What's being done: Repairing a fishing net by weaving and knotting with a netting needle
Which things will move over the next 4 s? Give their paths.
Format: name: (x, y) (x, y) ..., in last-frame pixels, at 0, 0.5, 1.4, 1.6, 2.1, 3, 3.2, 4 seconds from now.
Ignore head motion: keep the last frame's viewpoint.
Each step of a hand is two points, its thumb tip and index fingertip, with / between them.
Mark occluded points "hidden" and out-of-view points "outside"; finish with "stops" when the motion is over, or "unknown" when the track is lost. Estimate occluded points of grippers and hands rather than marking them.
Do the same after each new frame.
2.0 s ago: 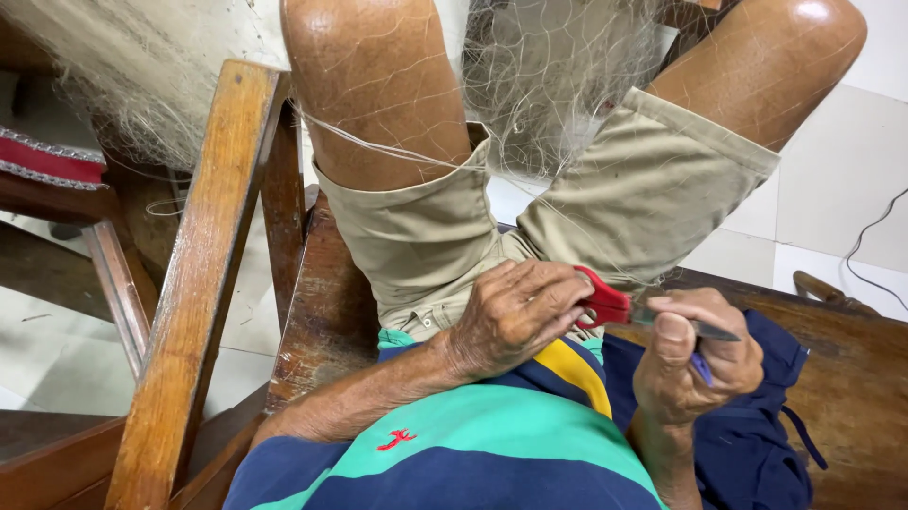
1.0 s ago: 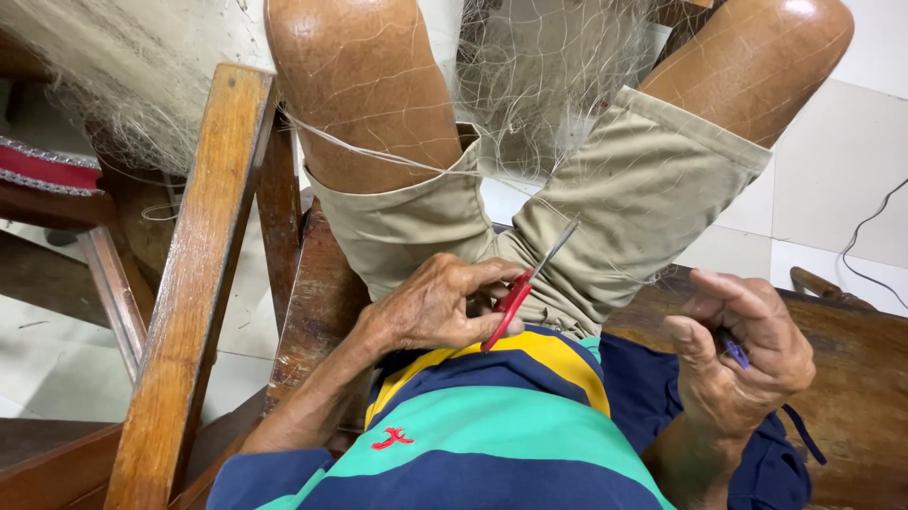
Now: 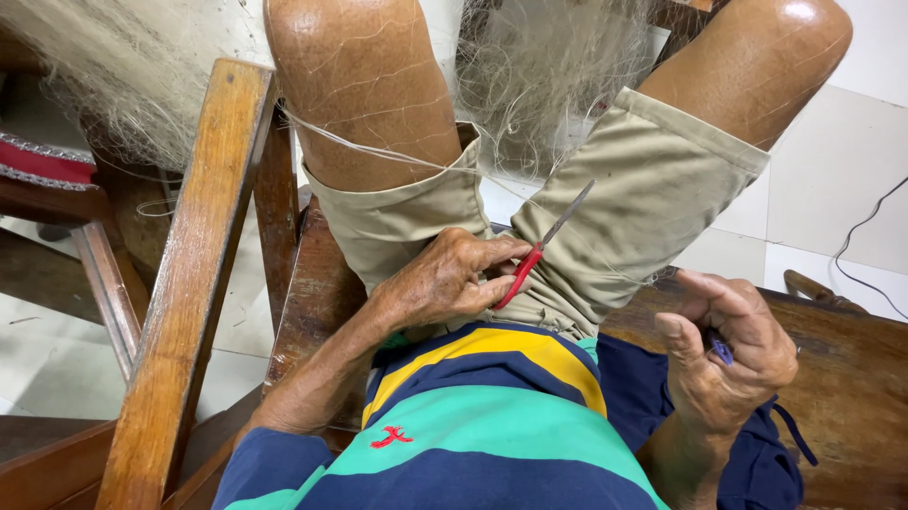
red-handled scissors: (539, 248) (438, 311) (362, 242) (350, 235) (344, 247) stops
blue netting needle: (719, 348) (698, 335) (585, 261) (581, 269) (588, 284) (601, 304) (609, 304) (615, 311)
left hand: (519, 280)/(539, 251) (418, 344)/(448, 310) (367, 249)/(369, 230) (352, 242)/(337, 239) (343, 245)/(343, 257) (510, 188)/(526, 186) (501, 192)/(519, 188) (481, 199)/(501, 197)
right hand: (663, 314)/(689, 277) (648, 296)/(662, 272) (559, 260)/(576, 212) (558, 269)/(560, 234) (557, 275)/(583, 230) (569, 290)/(566, 269) (580, 285)/(574, 279) (585, 291)/(580, 283)

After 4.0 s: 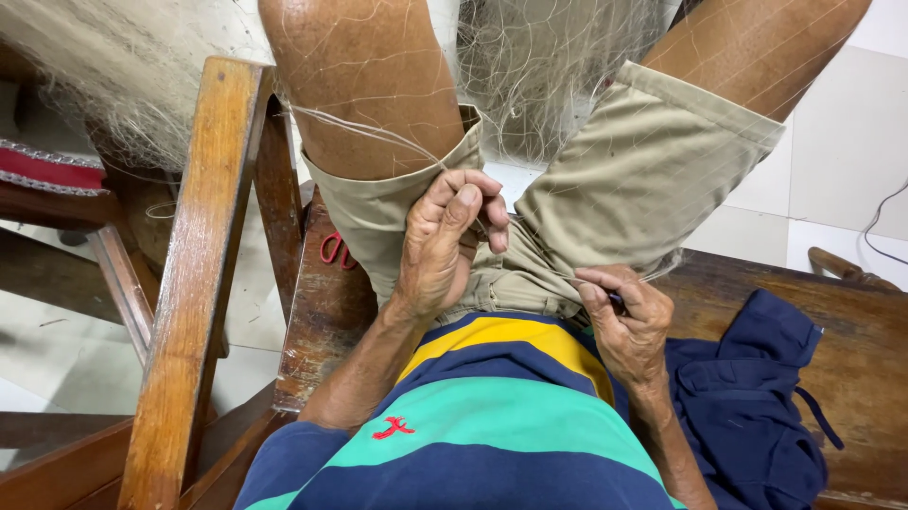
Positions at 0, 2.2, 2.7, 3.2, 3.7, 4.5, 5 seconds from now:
blue netting needle: (616, 300) (861, 138) (723, 270) (723, 267) (707, 280) (646, 315) (597, 268)
translucent nylon fishing net: (528, 111) (561, 47) (533, 110) (527, 108) (534, 116) (521, 120) (509, 119)
right hand: (585, 281)/(579, 273) (819, 123)/(790, 102) (682, 243)/(682, 231) (684, 255)/(675, 244) (670, 263)/(663, 255) (602, 305)/(602, 295) (572, 255)/(560, 236)

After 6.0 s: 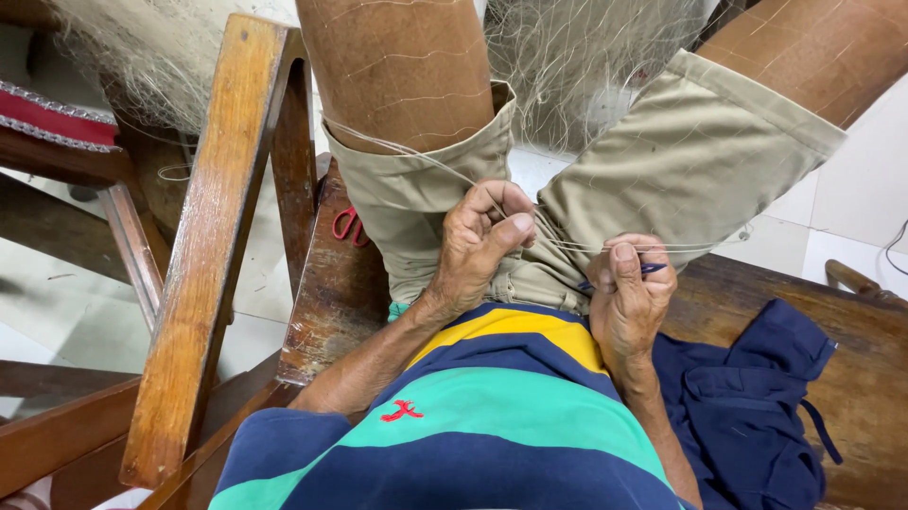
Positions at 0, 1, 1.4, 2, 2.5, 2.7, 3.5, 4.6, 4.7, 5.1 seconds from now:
blue netting needle: (636, 271) (633, 271) (632, 269) (633, 254) (627, 245) (619, 250) (633, 294) (624, 280) (634, 288) (630, 305)
translucent nylon fishing net: (565, 106) (560, 110) (557, 109) (557, 108) (549, 108) (545, 106) (543, 97) (531, 99) (530, 100) (520, 104)
left hand: (526, 219)/(527, 203) (529, 218)/(534, 209) (541, 225)/(543, 210) (537, 206)/(541, 201) (535, 198)/(543, 195) (532, 196)/(542, 192) (540, 181)/(549, 168) (519, 219)/(515, 204) (520, 221)/(515, 207) (524, 238)/(517, 236)
right hand: (621, 244)/(612, 243) (617, 248)/(607, 248) (611, 251)/(607, 247) (611, 236)/(604, 232) (606, 227)/(600, 217) (605, 229)/(600, 209) (642, 273)/(629, 263) (624, 258)/(606, 258) (617, 262)/(601, 266) (581, 270)/(590, 253)

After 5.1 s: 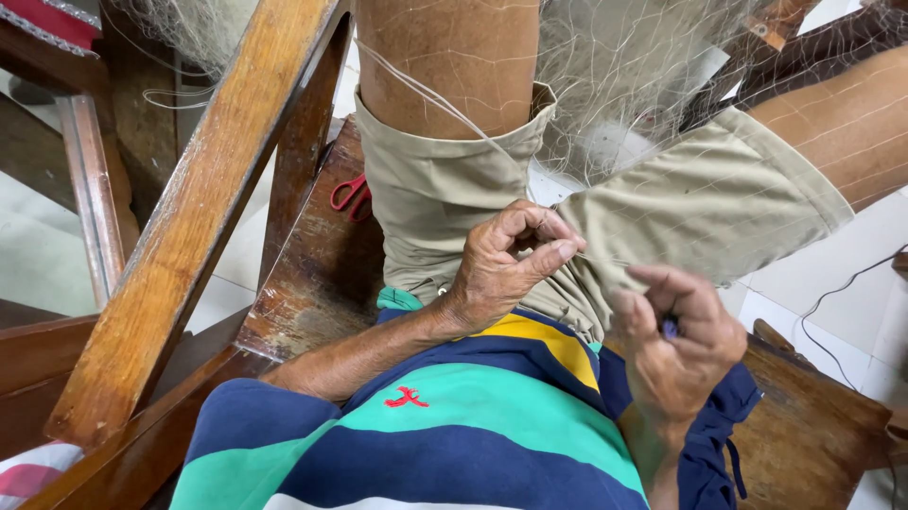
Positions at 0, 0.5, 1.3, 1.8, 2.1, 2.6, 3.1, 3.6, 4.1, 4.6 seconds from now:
blue netting needle: (668, 329) (622, 263) (646, 257) (643, 260) (641, 264) (673, 284) (795, 299) (730, 260) (779, 243) (774, 189)
left hand: (574, 247)/(567, 243) (573, 253)/(568, 239) (566, 250)/(560, 242) (583, 230)/(581, 209) (592, 220)/(590, 212) (591, 219)/(591, 212) (574, 215)/(579, 211) stops
right hand: (627, 288)/(635, 273) (573, 226)/(576, 220) (612, 211)/(610, 222) (608, 215)/(606, 226) (606, 220)/(605, 230) (641, 233)/(643, 233) (816, 314)/(836, 290) (755, 263)/(763, 244) (826, 264)/(818, 242) (867, 219)/(828, 200)

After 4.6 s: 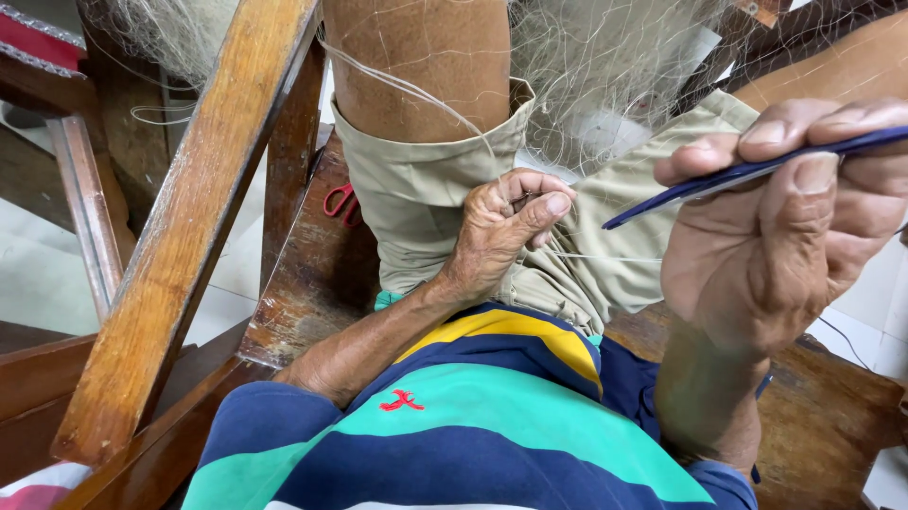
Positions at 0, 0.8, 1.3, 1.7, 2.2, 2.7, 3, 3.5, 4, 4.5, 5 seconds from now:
blue netting needle: (759, 167) (757, 154) (730, 153) (736, 151) (737, 150) (743, 164) (740, 163) (729, 167) (729, 173) (766, 203) (799, 187)
right hand: (854, 192)/(815, 175) (842, 136)/(795, 123) (795, 130)/(770, 109) (797, 139)/(785, 108) (779, 136)/(777, 112) (785, 161)/(782, 132) (778, 170)/(779, 136) (762, 157)/(772, 131) (756, 172)/(768, 146) (799, 208)/(793, 174) (843, 205)/(834, 165)

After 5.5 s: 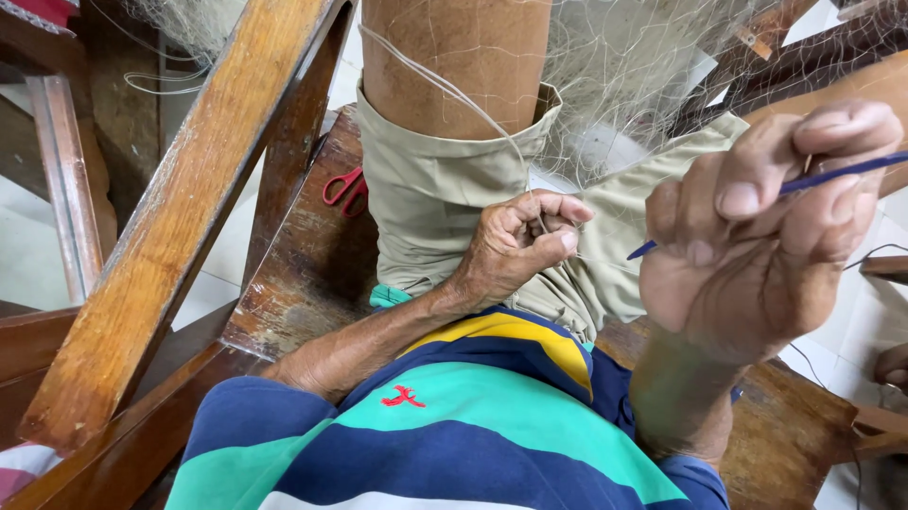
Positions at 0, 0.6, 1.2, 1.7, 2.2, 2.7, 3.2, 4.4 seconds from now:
blue netting needle: (785, 188) (780, 202) (773, 208) (758, 206) (768, 214) (683, 230) (635, 235) (622, 231)
left hand: (573, 239)/(585, 217) (571, 214)/(587, 224) (560, 198)/(592, 220) (566, 197)/(589, 220) (569, 201)/(584, 218) stops
right hand: (823, 202)/(815, 150) (811, 205)/(800, 168) (803, 211)/(789, 177) (789, 210)/(773, 171) (792, 221)/(794, 187) (672, 236)/(676, 224) (633, 230)/(628, 228) (600, 225)/(603, 217)

